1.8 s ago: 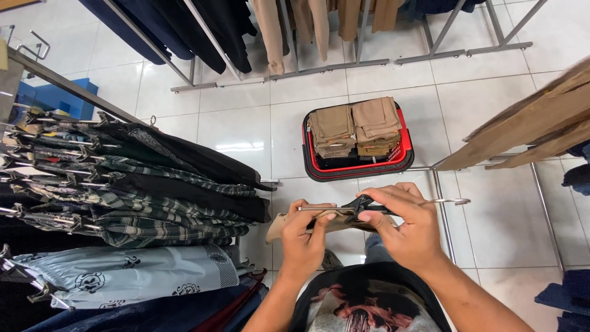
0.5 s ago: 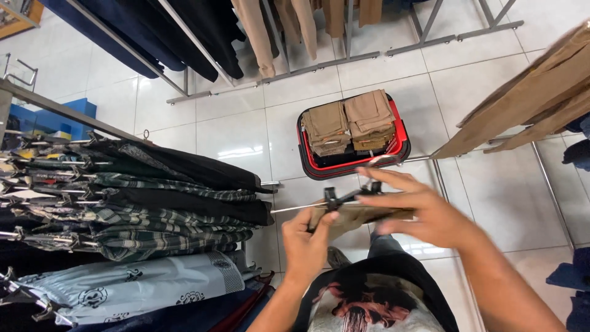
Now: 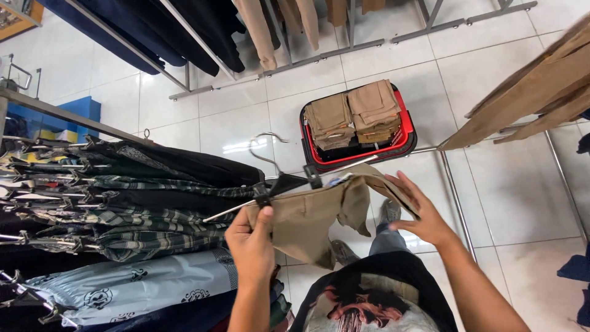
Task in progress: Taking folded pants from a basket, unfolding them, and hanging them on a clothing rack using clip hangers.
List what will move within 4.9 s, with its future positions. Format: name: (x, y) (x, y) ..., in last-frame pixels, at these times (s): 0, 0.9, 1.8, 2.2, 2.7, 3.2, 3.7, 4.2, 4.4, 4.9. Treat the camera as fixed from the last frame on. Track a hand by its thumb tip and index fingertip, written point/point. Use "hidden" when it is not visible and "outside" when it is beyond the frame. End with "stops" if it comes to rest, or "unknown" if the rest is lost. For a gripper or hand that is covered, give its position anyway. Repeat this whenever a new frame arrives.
khaki pants: (318, 214) (320, 207) (314, 215) (321, 219) (330, 208) (332, 219) (335, 225) (336, 219) (336, 216) (333, 212)
black and metal clip hanger: (288, 184) (222, 202) (301, 194) (303, 192) (304, 202) (314, 211) (313, 213) (317, 219) (318, 221) (312, 213)
left hand: (269, 209)/(253, 236) (211, 225)/(206, 248) (284, 216)/(279, 235) (286, 212)/(274, 236) (313, 228)/(298, 214) (319, 217)/(325, 197) (307, 217)/(314, 212) (317, 225)/(320, 218) (321, 229)/(322, 216) (325, 227)/(303, 200)
right hand: (389, 224)/(394, 174) (415, 157)/(406, 162) (348, 182)/(340, 191) (344, 205)/(356, 215) (332, 211)/(342, 217) (334, 223)/(347, 227) (343, 228)/(356, 229) (339, 246)/(344, 228) (339, 243)/(350, 226) (338, 216)/(337, 210)

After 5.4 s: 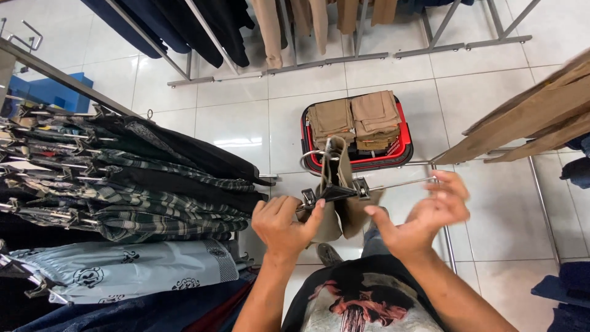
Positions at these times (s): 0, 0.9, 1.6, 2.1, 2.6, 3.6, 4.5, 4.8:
khaki pants: (339, 205) (341, 193) (365, 193) (346, 199) (344, 194) (379, 143) (422, 96) (426, 91)
black and metal clip hanger: (334, 192) (328, 187) (339, 186) (347, 180) (354, 179) (406, 144) (442, 81) (442, 74)
left hand: (324, 202)/(301, 213) (311, 198)/(290, 201) (320, 195)/(284, 215) (270, 188)/(257, 180) (280, 216)/(273, 196) (344, 185)/(335, 178) (376, 146)/(370, 141) (375, 141)/(369, 136)
right hand: (364, 202)/(425, 189) (380, 183)/(389, 165) (426, 188)/(438, 172) (434, 185)/(444, 166) (430, 176)/(436, 164) (352, 179)/(339, 157) (398, 128)/(384, 116) (397, 125)/(383, 112)

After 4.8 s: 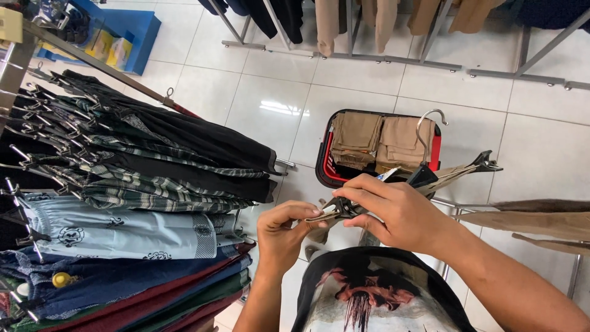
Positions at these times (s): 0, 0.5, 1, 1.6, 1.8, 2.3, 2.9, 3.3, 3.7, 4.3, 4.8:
khaki pants: (396, 189) (398, 184) (346, 204) (322, 194) (339, 197) (355, 224) (309, 260) (295, 275) (269, 271) (296, 247) (311, 241)
black and metal clip hanger: (421, 177) (420, 175) (373, 176) (305, 168) (299, 177) (305, 195) (257, 205) (243, 217) (240, 231) (305, 202) (330, 211)
left hand: (327, 218)/(321, 212) (328, 217)/(319, 204) (303, 206)/(301, 194) (258, 193)/(230, 179) (324, 218)/(317, 185) (349, 220)/(352, 195) (309, 251)/(319, 224) (298, 271)/(307, 240) (296, 301)/(309, 260) (225, 190)/(233, 165) (252, 200)/(246, 188)
right hand: (344, 219)/(337, 198) (343, 220)/(336, 195) (387, 201)/(404, 173) (379, 190)/(387, 174) (349, 200)/(353, 183) (366, 211)/(359, 205) (341, 244)/(337, 242) (325, 262)/(321, 260) (309, 287)/(317, 256) (373, 261)/(381, 248) (405, 264)/(409, 250)

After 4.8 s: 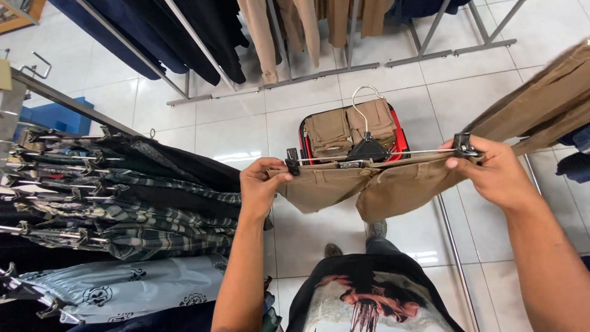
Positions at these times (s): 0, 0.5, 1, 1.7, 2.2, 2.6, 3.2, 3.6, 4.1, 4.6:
khaki pants: (361, 184) (351, 178) (345, 176) (357, 181) (373, 197) (368, 201) (320, 189) (355, 187) (362, 192) (373, 206)
black and metal clip hanger: (368, 149) (369, 138) (361, 139) (326, 157) (324, 169) (316, 167) (321, 166) (353, 156) (372, 156) (352, 185)
left hand: (292, 175)/(283, 166) (281, 160)/(268, 153) (269, 160)/(250, 160) (352, 180)/(342, 148) (383, 187)/(385, 160) (388, 195)/(382, 167) (402, 216)/(392, 153) (281, 171)/(269, 155) (277, 168)/(276, 169) (335, 196)/(329, 192)
right hand: (446, 161)/(442, 151) (441, 155)/(438, 144) (436, 156)/(436, 151) (387, 171)/(382, 153) (394, 182)/(396, 177) (401, 186)/(404, 181) (394, 194)/(390, 185) (427, 178)/(425, 167) (448, 179)/(441, 167) (421, 194)/(418, 190)

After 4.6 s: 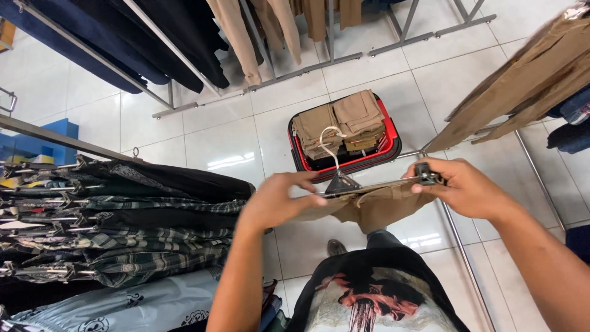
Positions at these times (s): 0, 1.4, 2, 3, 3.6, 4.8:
khaki pants: (364, 205) (347, 177) (392, 205) (425, 284) (406, 248) (441, 248)
black and metal clip hanger: (341, 185) (346, 141) (398, 159) (441, 247) (406, 212) (455, 211)
left hand: (324, 199)/(319, 195) (373, 299)/(374, 297) outside (366, 261)/(359, 248) (344, 227)/(338, 212) (389, 231)/(380, 219)
right hand: (412, 187)/(409, 183) (345, 148)/(356, 143) (395, 168)/(404, 167) (462, 245)/(444, 213) (458, 198)/(460, 187) (531, 194)/(514, 188)

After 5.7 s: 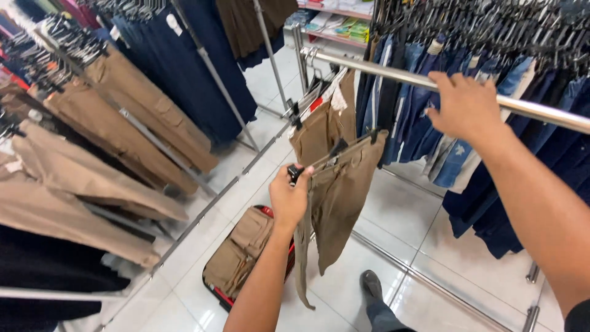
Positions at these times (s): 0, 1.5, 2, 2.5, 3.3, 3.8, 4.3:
khaki pants: (334, 201) (338, 124) (329, 154) (322, 172) (334, 168) (331, 181) (336, 183)
black and metal clip hanger: (337, 148) (326, 89) (332, 95) stops
left hand: (309, 168)/(302, 171) (306, 123)/(286, 121) (313, 187)/(310, 193) (322, 216)/(311, 215) (311, 206)/(310, 209) (290, 210)/(296, 218) (299, 224)/(314, 225)
right hand: (425, 109)/(430, 72) (420, 106)/(426, 84) (413, 142)/(406, 143) (326, 173)/(327, 175) (365, 185)/(360, 189) (357, 208)/(350, 211) (373, 203)/(362, 211)

